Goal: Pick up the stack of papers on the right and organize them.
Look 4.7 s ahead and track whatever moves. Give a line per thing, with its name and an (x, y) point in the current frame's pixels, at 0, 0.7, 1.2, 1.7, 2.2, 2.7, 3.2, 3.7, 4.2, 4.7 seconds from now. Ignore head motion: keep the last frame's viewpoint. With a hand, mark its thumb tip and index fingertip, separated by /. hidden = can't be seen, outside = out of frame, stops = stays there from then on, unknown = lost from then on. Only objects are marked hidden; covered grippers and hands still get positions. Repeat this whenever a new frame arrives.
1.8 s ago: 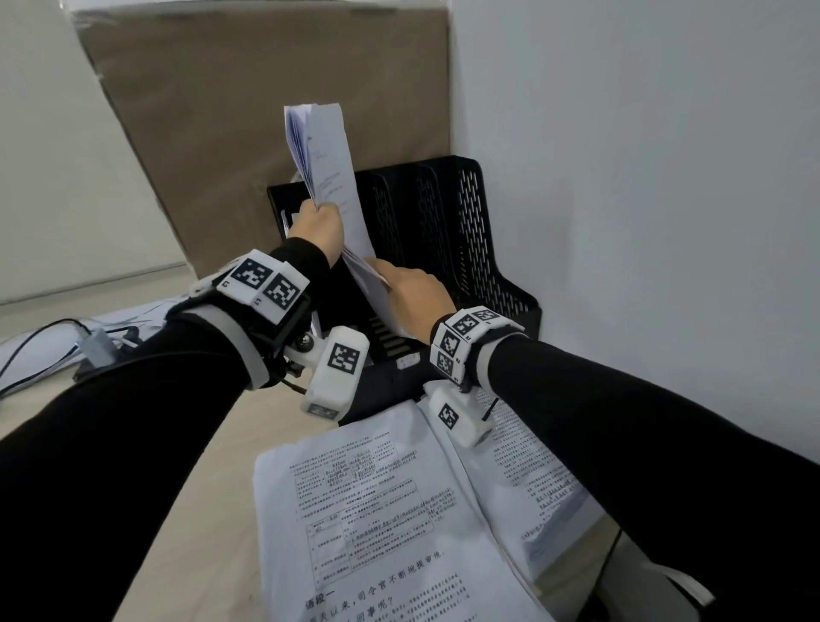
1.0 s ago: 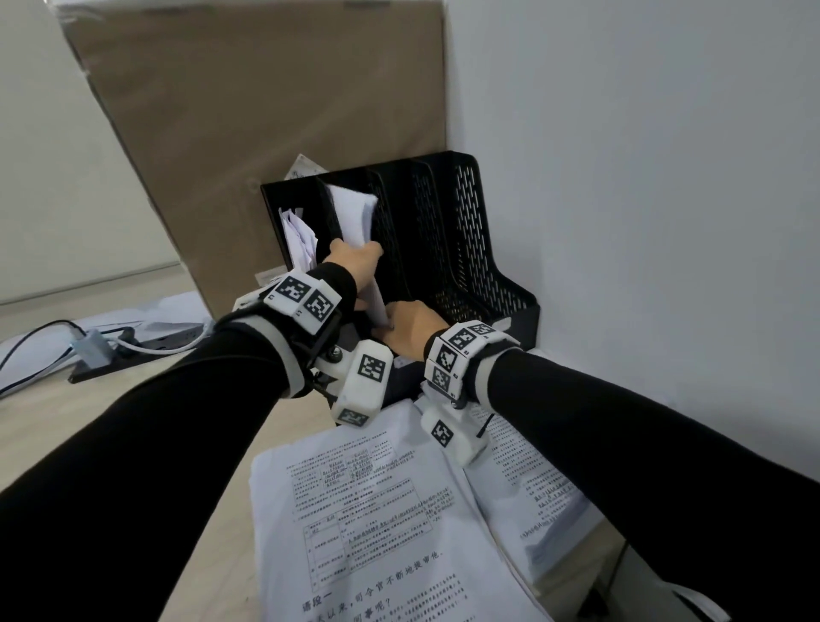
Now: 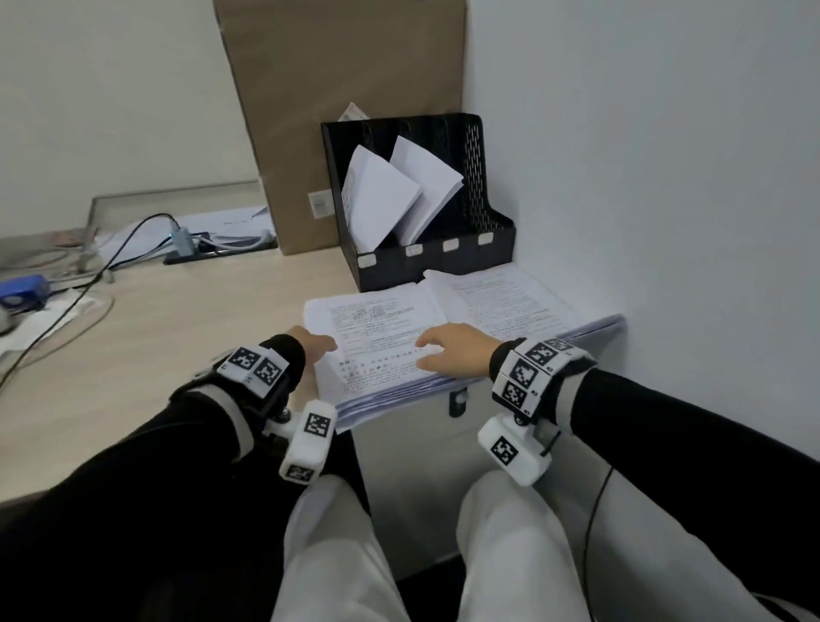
printed paper stack with table: (381, 344) (387, 349) (367, 286) (315, 241) (349, 279) (344, 274) (339, 279) (330, 293) (325, 296) (380, 231)
right hand: (418, 359)/(417, 341) (422, 404)/(419, 359) (418, 342)/(449, 296) (397, 269)/(392, 264) (404, 285)/(401, 276) (404, 259)/(396, 251) (394, 266)/(394, 263) (388, 282)/(387, 276) (376, 291)/(378, 288) (413, 267)/(411, 265)

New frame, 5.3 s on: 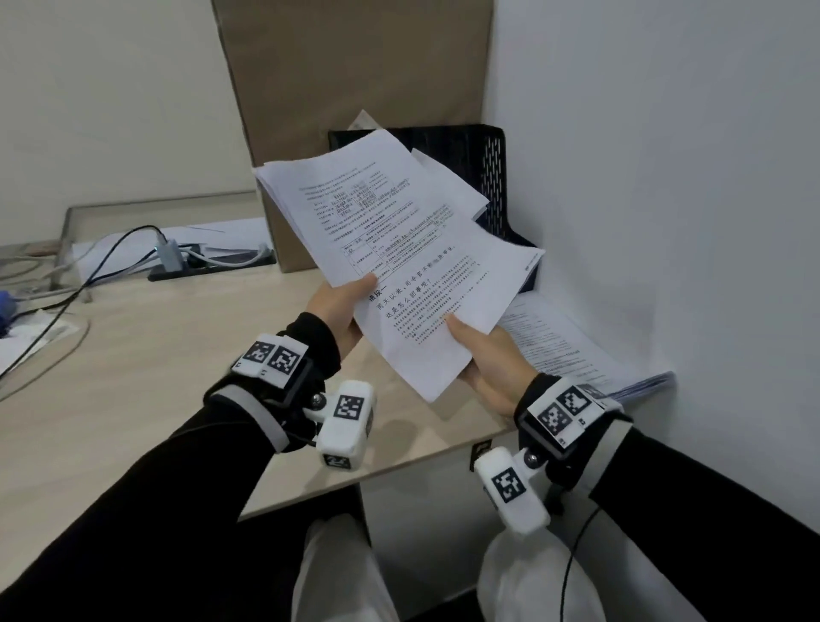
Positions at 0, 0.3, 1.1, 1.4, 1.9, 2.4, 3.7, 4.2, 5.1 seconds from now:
white paper stack: (459, 190) (459, 190) (459, 190) (459, 190) (459, 190) (459, 190) (459, 190) (412, 178) (458, 185)
printed paper stack with table: (397, 254) (373, 229) (431, 192) (475, 162) (480, 161) (531, 119) (540, 161) (475, 127) (438, 151)
left hand: (376, 283)/(378, 268) (355, 249)/(357, 233) (420, 193)/(442, 182) (464, 165)/(466, 142) (446, 181)/(453, 155) (560, 153)/(538, 146) (463, 255)/(464, 234) (426, 211)/(415, 183) (434, 147)/(427, 143)
right hand: (447, 318)/(438, 304) (452, 298)/(471, 260) (475, 309)/(471, 267) (515, 291)/(507, 267) (548, 275)/(520, 287) (569, 238)/(543, 201) (543, 233)/(553, 244) (496, 207)/(487, 199) (462, 247)/(457, 239)

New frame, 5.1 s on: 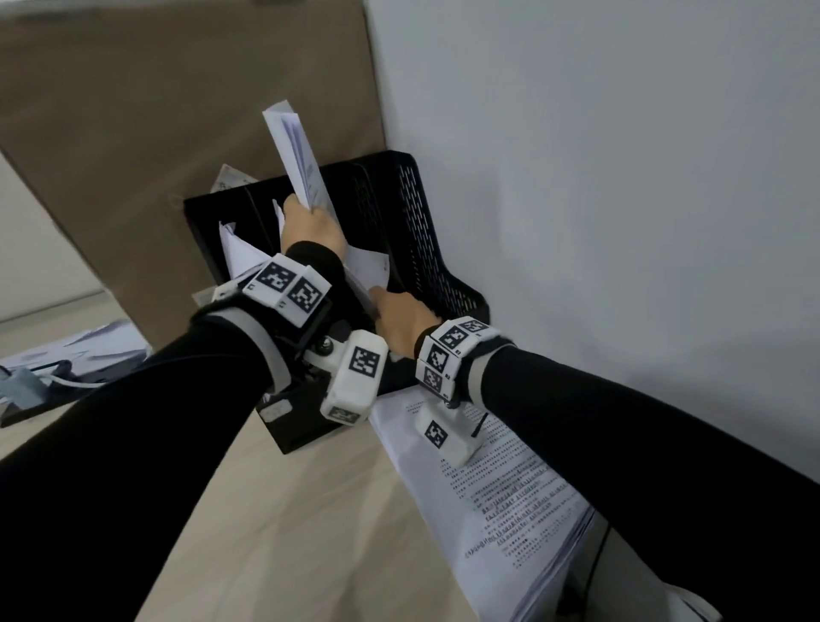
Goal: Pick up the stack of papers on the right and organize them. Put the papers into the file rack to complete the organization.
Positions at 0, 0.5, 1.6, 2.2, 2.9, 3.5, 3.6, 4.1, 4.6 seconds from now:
printed paper stack with table: (320, 205) (330, 210) (397, 245) (397, 245) (397, 245) (397, 245) (397, 245) (360, 220) hidden
printed paper stack with dense text: (493, 494) (493, 494) (493, 494) (493, 494) (424, 484) (480, 243) (486, 231) (487, 206) (387, 205)
left hand: (307, 207)/(302, 199) (321, 192)/(303, 185) (382, 276)/(389, 279) (428, 524)/(419, 519) (382, 484)/(386, 458) (365, 226)/(381, 236) (402, 279)/(417, 272) (430, 259)/(410, 240) (369, 92)/(367, 169)
right hand: (384, 319)/(378, 307) (396, 309)/(384, 308) (419, 310)/(432, 328) outside/(517, 523) (568, 579)/(500, 513) (560, 343)/(541, 368) (555, 327)/(564, 371) (541, 300)/(549, 338) (474, 283)/(450, 245)

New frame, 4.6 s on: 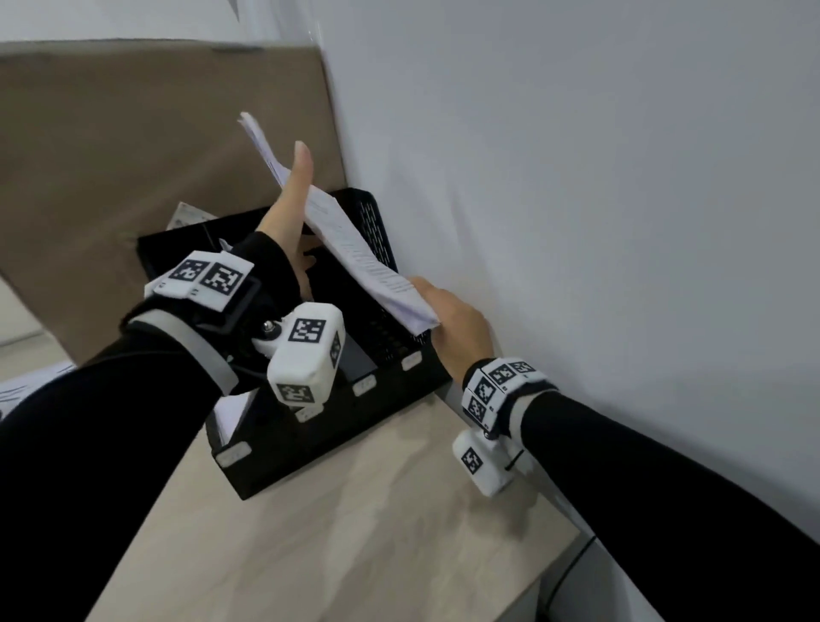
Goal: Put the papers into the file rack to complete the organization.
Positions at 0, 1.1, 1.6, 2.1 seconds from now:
printed paper stack with dense text: (346, 244) (337, 222) (343, 244) (341, 235)
left hand: (323, 144)/(325, 210) (311, 251)/(311, 258) (357, 262)/(345, 278) (331, 240)/(320, 233)
right hand: (431, 316)/(408, 280) (413, 338)/(397, 325) (399, 330)/(395, 328) (391, 322)/(376, 316)

